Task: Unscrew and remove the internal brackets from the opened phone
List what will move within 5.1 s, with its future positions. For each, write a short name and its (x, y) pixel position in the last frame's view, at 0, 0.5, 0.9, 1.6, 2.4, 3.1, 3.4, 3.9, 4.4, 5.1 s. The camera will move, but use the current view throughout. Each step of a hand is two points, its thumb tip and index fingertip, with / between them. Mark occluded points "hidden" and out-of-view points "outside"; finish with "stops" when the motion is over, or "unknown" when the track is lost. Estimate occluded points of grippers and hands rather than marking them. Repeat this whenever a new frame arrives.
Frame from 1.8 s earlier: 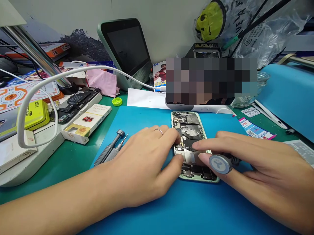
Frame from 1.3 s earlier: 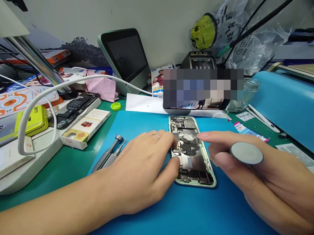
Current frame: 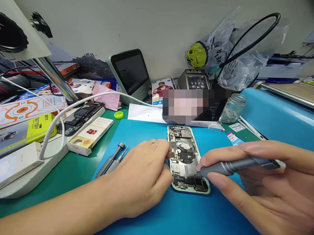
gray precision screwdriver with silver rings: (233, 167) (219, 161) (218, 161) (213, 161) (208, 160) (207, 160) (207, 160) (212, 158) (226, 153) (227, 152)
left hand: (165, 162)/(165, 166) (165, 165)/(166, 166) (168, 164)/(166, 166) (168, 165)/(167, 168) (168, 164)/(167, 167) (168, 164)/(167, 166) (168, 163)/(167, 167) (168, 165)/(167, 168) (181, 171)/(183, 170) (181, 167)/(183, 169)
right hand: (207, 166)/(226, 151) (204, 162)/(223, 141) (204, 161)/(221, 141) (200, 163)/(215, 143) (194, 162)/(208, 142) (193, 162)/(209, 141) (194, 163)/(209, 142) (197, 162)/(216, 142) (206, 152)/(236, 131) (212, 153)/(243, 135)

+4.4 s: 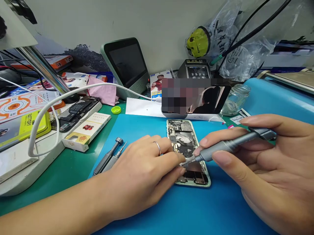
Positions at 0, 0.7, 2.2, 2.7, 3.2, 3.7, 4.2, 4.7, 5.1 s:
left hand: (182, 165)/(184, 164) (181, 161)/(183, 163) (179, 161)/(182, 163) (180, 163)/(183, 165) (179, 161)/(183, 162) (179, 162)/(181, 165) (179, 160)/(180, 170) (180, 163)/(173, 176) (180, 163)/(182, 168)
right hand: (208, 145)/(243, 122) (214, 146)/(250, 126) (209, 148)/(250, 122) (208, 149)/(245, 127) (205, 148)/(241, 124) (208, 151)/(246, 126) (204, 150)/(239, 127) (205, 147)/(244, 124) (206, 149)/(246, 127)

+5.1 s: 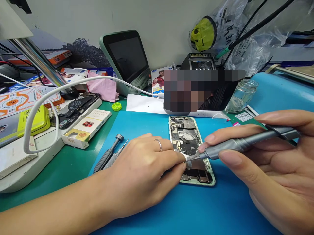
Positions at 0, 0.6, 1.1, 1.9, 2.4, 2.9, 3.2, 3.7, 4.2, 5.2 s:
gray precision screwdriver with silver rings: (241, 144) (240, 144) (240, 145) (229, 135) (215, 137) (212, 141) (209, 142) (207, 141) (210, 138) (258, 147)
left hand: (184, 161)/(185, 166) (184, 160)/(186, 163) (185, 161)/(187, 161) (186, 202)/(187, 182) (184, 193)/(182, 178) (175, 203)/(176, 188) (179, 199)/(171, 189) (182, 202)/(175, 187) (183, 194)/(172, 193) (190, 171)/(185, 168)
right hand: (213, 147)/(260, 123) (208, 146)/(250, 120) (209, 147)/(250, 124) unknown

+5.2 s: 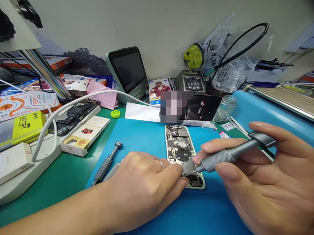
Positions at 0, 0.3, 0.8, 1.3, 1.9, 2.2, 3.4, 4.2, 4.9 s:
gray precision screwdriver with silver rings: (232, 155) (229, 155) (227, 152) (224, 151) (223, 151) (222, 151) hidden (198, 157) (197, 157)
left hand: (184, 175)/(179, 173) (183, 173)/(179, 173) (181, 171)/(178, 172) (181, 172)/(179, 172) (179, 172)/(179, 172) (180, 174)/(179, 172) (178, 203)/(181, 171) (181, 204)/(179, 176) (180, 206)/(177, 180)
right hand: (212, 157)/(252, 126) (209, 159)/(248, 130) (207, 156)/(247, 126) (204, 156)/(240, 127) (205, 156)/(239, 127) (201, 155)/(231, 127) unknown

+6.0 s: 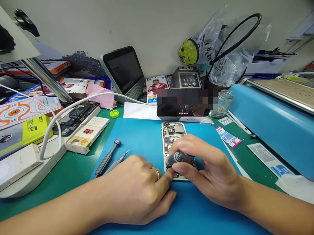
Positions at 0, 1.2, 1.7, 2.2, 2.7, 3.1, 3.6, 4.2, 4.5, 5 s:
gray precision screwdriver with silver rings: (180, 159) (172, 159) (176, 158) (192, 152) (188, 153) (187, 152) (187, 147) (186, 147) stops
left hand: (173, 189)/(165, 185) (173, 187)/(161, 186) (175, 187)/(162, 187) (175, 189)/(173, 173) stops
right hand: (177, 165)/(175, 147) (172, 165)/(162, 147) (172, 166)/(171, 142) (184, 159)/(191, 132) (181, 158)/(184, 134) (180, 158)/(177, 139) (181, 154)/(184, 129) (181, 154)/(182, 129) (181, 154)/(184, 129) (181, 152)/(184, 127)

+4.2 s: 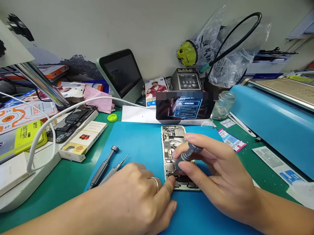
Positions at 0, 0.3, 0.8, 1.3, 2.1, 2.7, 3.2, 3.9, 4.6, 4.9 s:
right hand: (182, 161)/(183, 136) (182, 162)/(184, 136) (182, 158)/(184, 133) (181, 165)/(182, 140) (183, 161)/(185, 133) (181, 160)/(185, 130) (179, 157)/(182, 128) (181, 156)/(184, 128) (180, 158)/(183, 132) (179, 163)/(178, 137)

